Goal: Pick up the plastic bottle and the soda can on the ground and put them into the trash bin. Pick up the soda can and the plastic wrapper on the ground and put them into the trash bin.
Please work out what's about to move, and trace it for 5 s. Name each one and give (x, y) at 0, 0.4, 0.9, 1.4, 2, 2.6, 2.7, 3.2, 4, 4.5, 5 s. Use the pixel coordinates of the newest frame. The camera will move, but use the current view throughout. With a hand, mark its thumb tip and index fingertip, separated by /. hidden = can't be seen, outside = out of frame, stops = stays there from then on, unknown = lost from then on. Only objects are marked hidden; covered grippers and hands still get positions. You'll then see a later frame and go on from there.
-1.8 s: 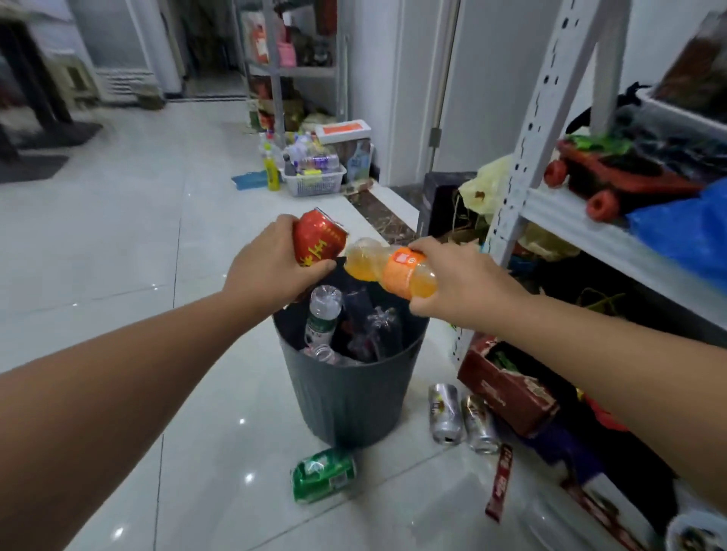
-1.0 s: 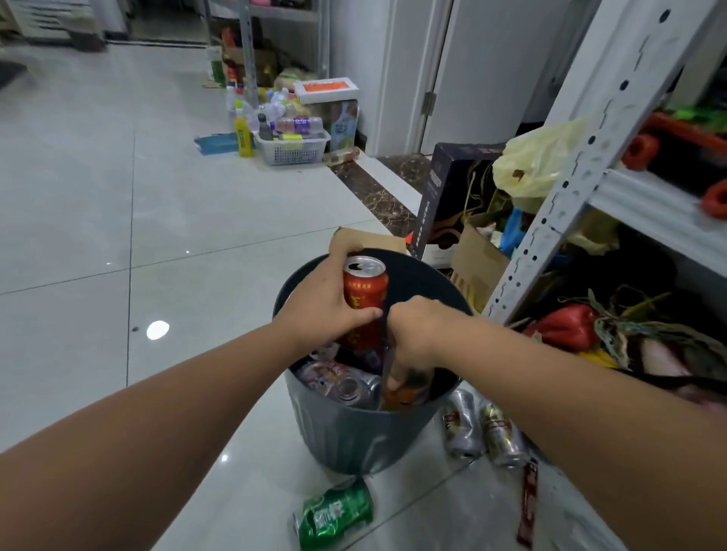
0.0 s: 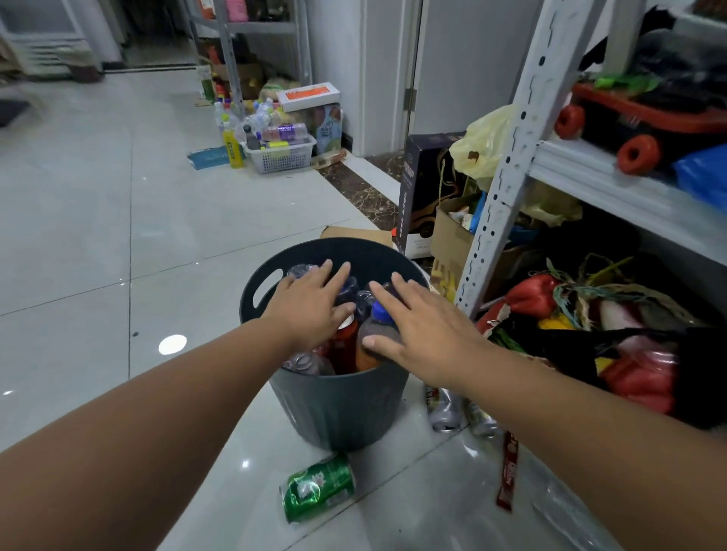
green soda can: (318, 487) (318, 487) (318, 487) (332, 485) (383, 471) (357, 287) (329, 259) (275, 285) (290, 313) (282, 307) (282, 307)
translucent plastic wrapper: outside outside outside hidden hidden (582, 312) (540, 274) (338, 305) (346, 333) hidden hidden
left hand: (351, 299)/(347, 257) (408, 388)/(391, 326) (358, 518)/(355, 455) (330, 506)/(324, 444) (391, 508)/(371, 422) (376, 322)/(323, 194) (351, 292)/(307, 182) (299, 303)/(261, 258) (301, 283)/(286, 275) (263, 335)/(232, 298) outside/(347, 549)
right hand: (362, 333)/(372, 274) (430, 444)/(426, 367) (447, 528)/(418, 464) (453, 534)/(437, 518) (461, 422)/(456, 406) (472, 273)/(486, 260) (445, 252)/(457, 234) (334, 282)/(340, 249) (347, 329)/(337, 329) (352, 351)/(341, 306) outside/(432, 508)

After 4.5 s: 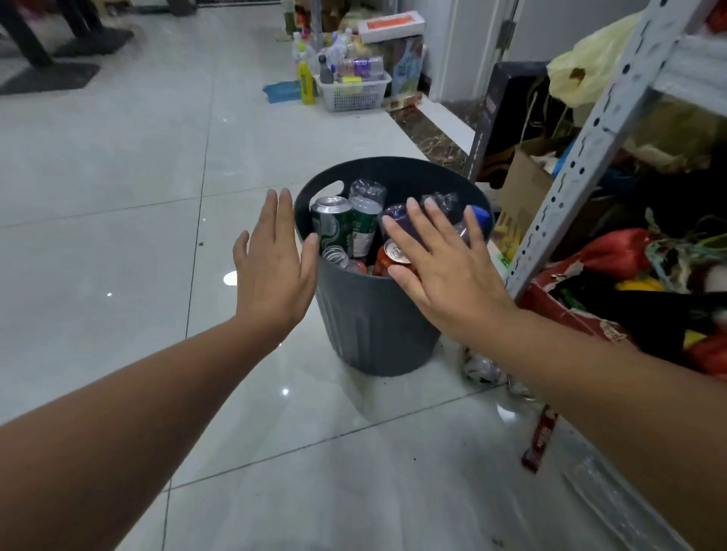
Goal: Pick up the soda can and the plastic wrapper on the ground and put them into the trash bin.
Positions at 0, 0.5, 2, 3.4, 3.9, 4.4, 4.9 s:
clear plastic spoon: outside outside (490, 511) (382, 181) (387, 225) (375, 231) (363, 236)
torn red wrapper: outside outside (587, 522) hidden hidden hidden hidden
silver beer can: (521, 387) (521, 387) (521, 387) (521, 387) (521, 387) (521, 387) (520, 368)
left hand: (307, 232)/(282, 191) (382, 523)/(360, 442) outside (368, 183)/(371, 188) (366, 195)/(380, 179) (431, 182)/(423, 144) (544, 336)/(564, 287)
right hand: (394, 261)/(390, 216) (452, 510)/(452, 429) (620, 530)/(596, 505) (405, 264)/(409, 273) (427, 229)/(421, 231) (479, 246)/(476, 212) (557, 362)/(562, 320)

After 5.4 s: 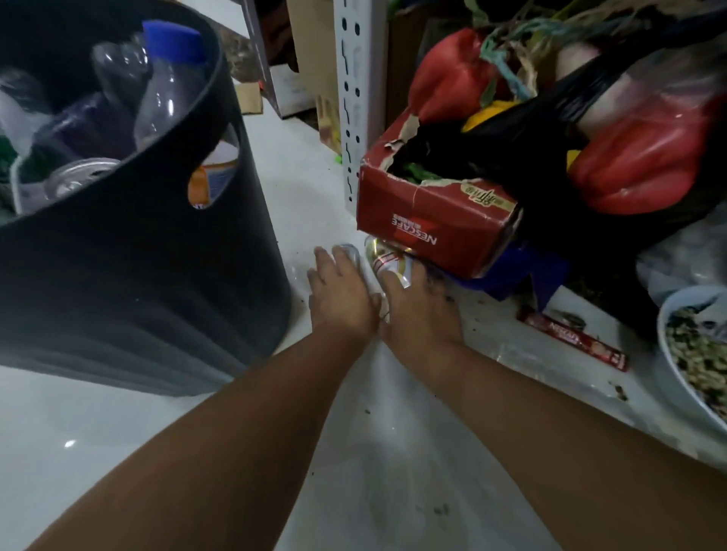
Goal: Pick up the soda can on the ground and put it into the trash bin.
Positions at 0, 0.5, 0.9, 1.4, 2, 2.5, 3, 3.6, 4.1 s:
silver beer can: (349, 267) (341, 278) (342, 204) outside outside outside outside outside outside
silver beer can: (389, 264) (395, 288) (410, 246) outside outside outside outside outside outside
left hand: (377, 286)/(338, 244) (375, 310)/(318, 268) (380, 253)/(309, 199) outside outside outside outside outside outside
right hand: (376, 306)/(384, 266) (385, 327)/(422, 273) (400, 286)/(443, 216) (407, 16)/outside outside outside outside outside/(17, 137) outside/(33, 117)

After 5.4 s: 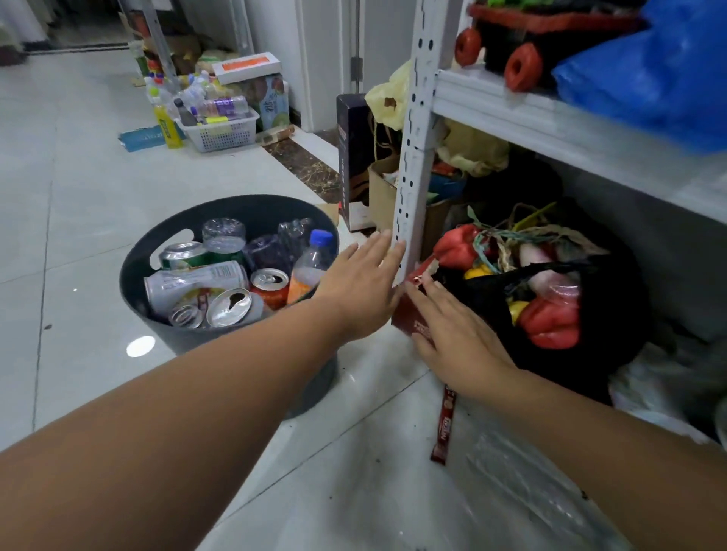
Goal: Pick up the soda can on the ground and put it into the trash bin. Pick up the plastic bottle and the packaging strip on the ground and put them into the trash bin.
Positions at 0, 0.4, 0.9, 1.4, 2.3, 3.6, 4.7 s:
red coffee sachet strip: (444, 424) (444, 424) (454, 408) (464, 410) (363, 330) (256, 268) (271, 265)
clear plastic bottle with white cap: (534, 486) (534, 486) (534, 486) (551, 495) (443, 381) (233, 156) (232, 159)
left hand: (404, 279)/(402, 229) (417, 371)/(414, 318) (462, 442)/(458, 399) (454, 444)/(443, 432) (345, 371)/(339, 378) (218, 248)/(240, 255) (255, 257)/(263, 248)
right hand: (411, 329)/(407, 276) (445, 404)/(436, 347) (496, 485)/(503, 417) (527, 513)/(537, 468) (431, 397)/(450, 342) (247, 200)/(274, 158) (232, 198)/(259, 154)

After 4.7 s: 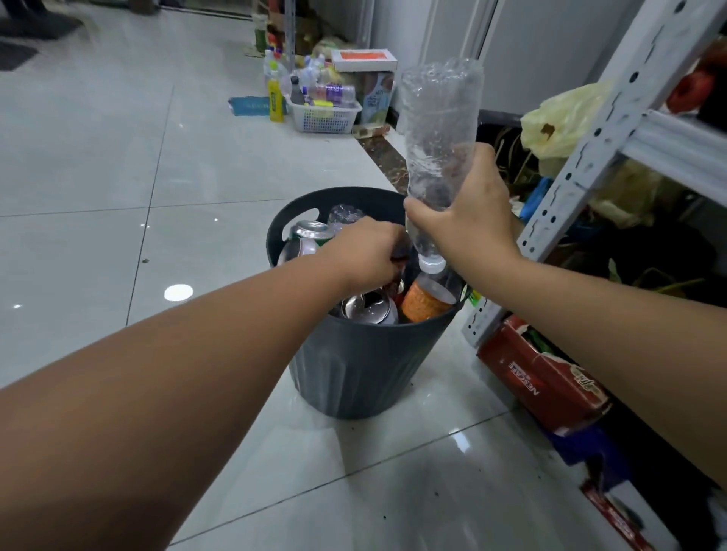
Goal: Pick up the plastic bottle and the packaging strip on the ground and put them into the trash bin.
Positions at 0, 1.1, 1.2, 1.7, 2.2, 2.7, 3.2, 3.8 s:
clear plastic bottle with white cap: (438, 159) (424, 266) (419, 265) (433, 269) stops
red coffee sachet strip: hidden hidden hidden outside outside outside outside (632, 494)
left hand: (393, 257)/(399, 249) (316, 227)/(325, 206) (317, 234)/(321, 211) (430, 387)/(413, 321) outside outside outside (480, 436)/(471, 422)
right hand: (408, 196)/(449, 158) (397, 306)/(430, 274) (412, 291)/(439, 253) (511, 468)/(522, 386) outside outside outside (569, 395)/(583, 325)

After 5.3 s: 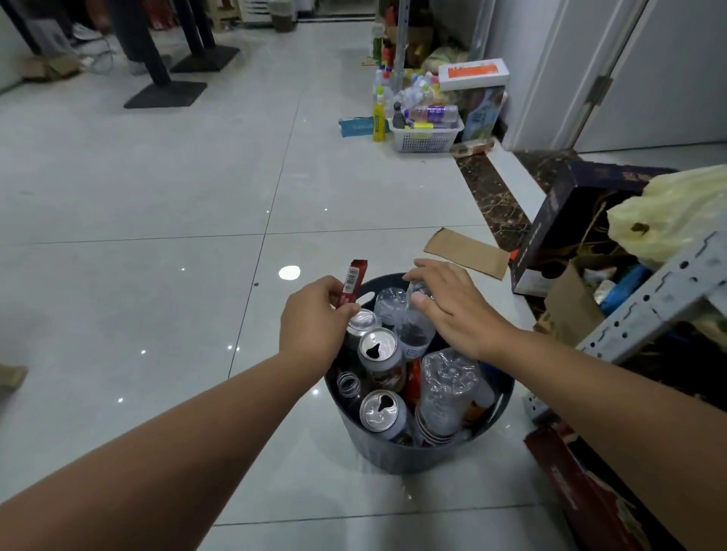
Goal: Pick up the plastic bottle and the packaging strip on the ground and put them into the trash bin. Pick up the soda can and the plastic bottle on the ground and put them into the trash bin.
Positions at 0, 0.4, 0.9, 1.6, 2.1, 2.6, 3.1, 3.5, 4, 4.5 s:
red coffee sachet strip: (352, 283) (350, 347) hidden hidden hidden hidden hidden hidden hidden hidden
green soda can: outside outside outside outside outside outside outside outside (625, 502) (420, 232)
clear bottle with green cap: outside outside outside outside outside outside outside outside outside (568, 363)
left hand: (355, 302)/(350, 298) (336, 357)/(354, 353) (368, 360)/(368, 320) outside/(440, 530) outside outside outside outside (584, 501)/(562, 429) (433, 274)/(406, 225)
right hand: (414, 289)/(403, 272) (407, 303)/(401, 281) (400, 314)/(405, 261) outside/(557, 501) outside outside outside outside outside (556, 404)/(573, 318)

